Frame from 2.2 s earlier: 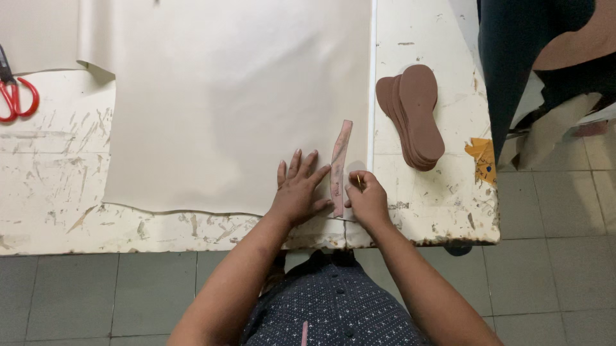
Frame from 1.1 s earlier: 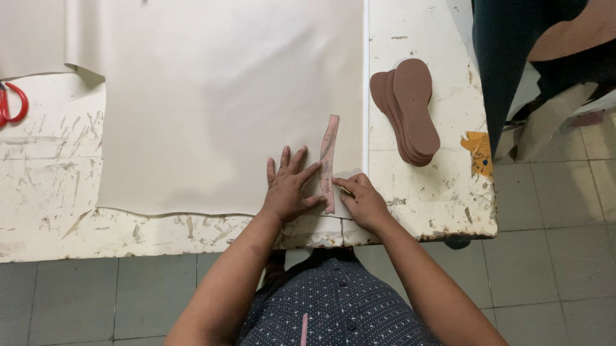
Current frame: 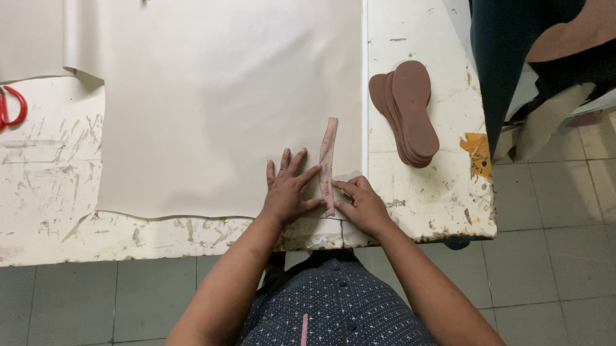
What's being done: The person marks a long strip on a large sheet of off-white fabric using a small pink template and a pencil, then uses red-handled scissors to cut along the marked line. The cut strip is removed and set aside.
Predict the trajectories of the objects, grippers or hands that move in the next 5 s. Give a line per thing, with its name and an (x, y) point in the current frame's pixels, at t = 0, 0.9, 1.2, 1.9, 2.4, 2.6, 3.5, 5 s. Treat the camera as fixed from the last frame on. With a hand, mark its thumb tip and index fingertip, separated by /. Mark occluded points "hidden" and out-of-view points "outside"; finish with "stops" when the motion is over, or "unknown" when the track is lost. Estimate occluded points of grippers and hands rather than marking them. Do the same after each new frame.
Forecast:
pink strip template: (326, 167) (327, 167) (327, 162) (331, 152) (330, 162) (329, 159) (329, 166) (331, 164)
small yellow pencil: (346, 194) (346, 195) (349, 185) (323, 163) (331, 126) (338, 112) (346, 128) (336, 216)
left hand: (325, 207)/(319, 168) (325, 206)/(321, 167) (324, 197)/(329, 181) (336, 208)/(329, 178) (336, 197)/(336, 184) (333, 197)/(336, 180) (327, 197)/(326, 174) (327, 188)/(331, 169)
right hand: (335, 205)/(333, 183) (334, 206)/(334, 183) (340, 191)/(340, 178) (321, 167)/(322, 167) (326, 125)/(330, 125) (332, 112)/(334, 111) (342, 129)/(344, 128) (338, 218)/(338, 214)

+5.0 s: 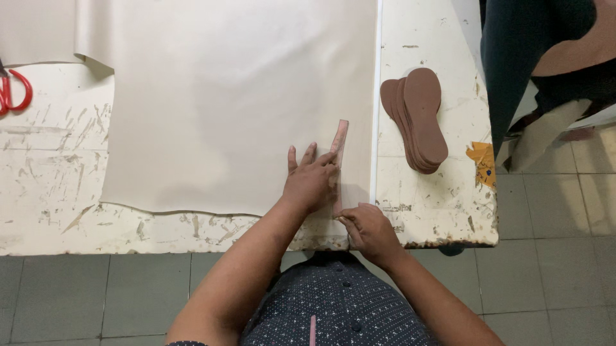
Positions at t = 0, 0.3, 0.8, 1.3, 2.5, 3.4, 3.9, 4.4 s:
pink strip template: (337, 166) (337, 164) (334, 170) (317, 167) stops
small yellow pencil: (341, 218) (335, 180) (351, 188) (336, 196) (336, 199) (334, 200) (335, 201) (336, 183)
left hand: (332, 190)/(337, 171) (326, 177)/(336, 174) (313, 189)/(324, 155) (313, 208)/(311, 167) (315, 205)/(314, 172) (314, 206)/(315, 173) (315, 206)/(315, 174) (317, 196)/(315, 172)
right hand: (343, 220)/(342, 216) (334, 184)/(336, 181) (349, 191)/(347, 184) (329, 204)/(323, 189) (337, 208)/(326, 192) (335, 208)/(325, 192) (333, 209)/(326, 192) (334, 185)/(330, 182)

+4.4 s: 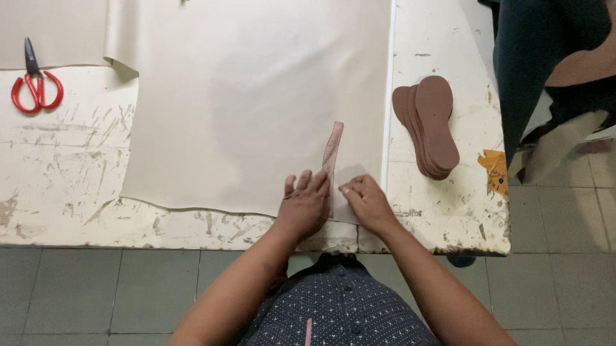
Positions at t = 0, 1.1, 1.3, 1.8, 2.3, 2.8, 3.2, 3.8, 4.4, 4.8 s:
pink strip template: (328, 169) (331, 166) (332, 164) (331, 163) (332, 168) (332, 169) (332, 169) (333, 166) (316, 167) (311, 168)
small yellow pencil: (346, 187) (339, 124) (344, 116) (352, 123) (342, 195) (340, 220) (337, 221) (331, 175) (349, 189) (350, 189)
left hand: (327, 199)/(325, 176) (339, 200)/(337, 188) (337, 199)/(337, 189) (328, 196)/(331, 186) (326, 196)/(326, 184) (326, 205)/(330, 177) (328, 195)/(332, 176) (320, 176)/(333, 169) (324, 207)/(328, 174) (310, 204)/(312, 169)
right hand: (344, 189)/(340, 186) (332, 123)/(336, 123) (338, 114)/(340, 114) (348, 118)/(351, 118) (342, 198)/(344, 197) (344, 224)/(344, 219) (337, 226)/(334, 219) (331, 177)/(333, 175) (338, 203)/(346, 177) (341, 198)/(345, 179)

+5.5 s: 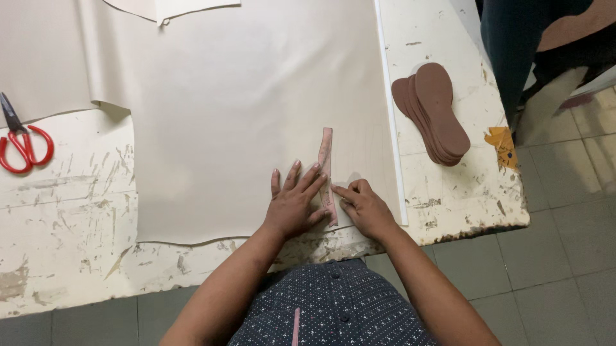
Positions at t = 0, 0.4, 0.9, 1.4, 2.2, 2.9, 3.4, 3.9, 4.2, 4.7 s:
small yellow pencil: (346, 200) (348, 198) (346, 202) (345, 203) (346, 203) (324, 167) (323, 156) (334, 119) (342, 124) (345, 204)
left hand: (329, 214)/(324, 176) (326, 215)/(323, 176) (328, 216)/(324, 177) (327, 215)/(324, 177) (328, 215)/(324, 177) (336, 211)/(325, 178) (341, 198)/(329, 175) (335, 206)/(334, 191) (331, 204)/(332, 192) (330, 212)/(324, 189)
right hand: (342, 203)/(333, 188) (342, 204)/(336, 190) (342, 206)/(334, 192) (343, 206)/(333, 191) (342, 206)/(333, 193) (322, 170)/(325, 170) (319, 154)/(321, 153) (328, 119)/(329, 118) (336, 123)/(338, 122) (345, 208)/(346, 203)

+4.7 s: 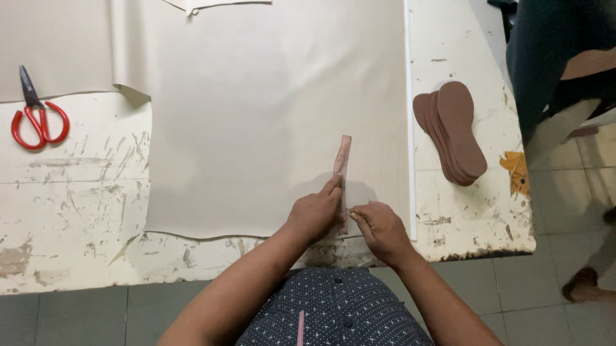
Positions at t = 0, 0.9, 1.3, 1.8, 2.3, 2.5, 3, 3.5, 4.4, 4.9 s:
pink strip template: (341, 183) (340, 183) (339, 183) (340, 182) (320, 182) stops
small yellow pencil: (353, 212) (349, 239) (348, 229) (362, 194) (342, 212) (338, 216) (339, 216) hidden hidden (342, 196)
left hand: (336, 218)/(334, 195) (340, 213)/(339, 176) (330, 194)/(334, 194) (342, 210)/(350, 184) (318, 220)/(313, 174) (317, 219)/(315, 178) (315, 220)/(316, 178) (317, 218)/(317, 177) (318, 218)/(319, 181) (313, 209)/(317, 184)
right hand: (353, 216)/(354, 212) (349, 243)/(348, 238) (347, 231)/(345, 228) (358, 193)/(359, 195) (335, 218)/(334, 198) (332, 220)/(328, 200) (335, 218)/(327, 202) (328, 228)/(329, 200) (329, 227)/(328, 199) (338, 197)/(336, 191)

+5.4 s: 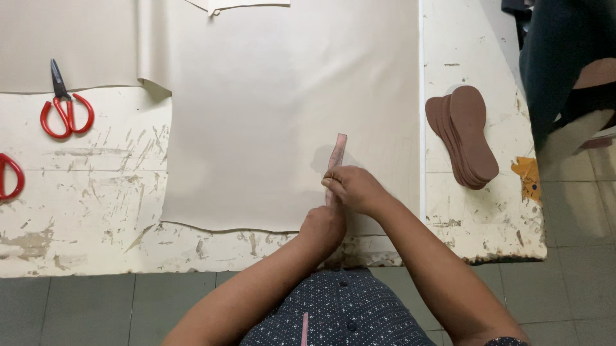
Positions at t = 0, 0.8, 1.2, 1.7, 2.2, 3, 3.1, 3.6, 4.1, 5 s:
pink strip template: (332, 173) (335, 176) (334, 177) (335, 181) (333, 181) (334, 181) (335, 181) (333, 180) (330, 181) (308, 180)
small yellow pencil: (328, 179) (345, 128) (349, 131) (346, 178) (346, 234) (338, 221) (335, 203) (369, 194) hidden hidden
left hand: (338, 218)/(331, 184) (334, 214)/(334, 199) (333, 214)/(335, 200) (327, 207)/(329, 197) (329, 213)/(332, 184) (325, 195)/(333, 192) (327, 192)/(332, 193) (338, 213)/(340, 184) (333, 210)/(337, 187) (314, 213)/(306, 171)
right hand: (324, 182)/(328, 182) (341, 128)/(341, 129) (345, 129)/(346, 128) (345, 180)/(347, 178) (349, 238)/(349, 234) (337, 225)/(338, 222) (334, 206)/(336, 204) (366, 199)/(365, 192) (376, 175)/(386, 153) (348, 183)/(355, 158)

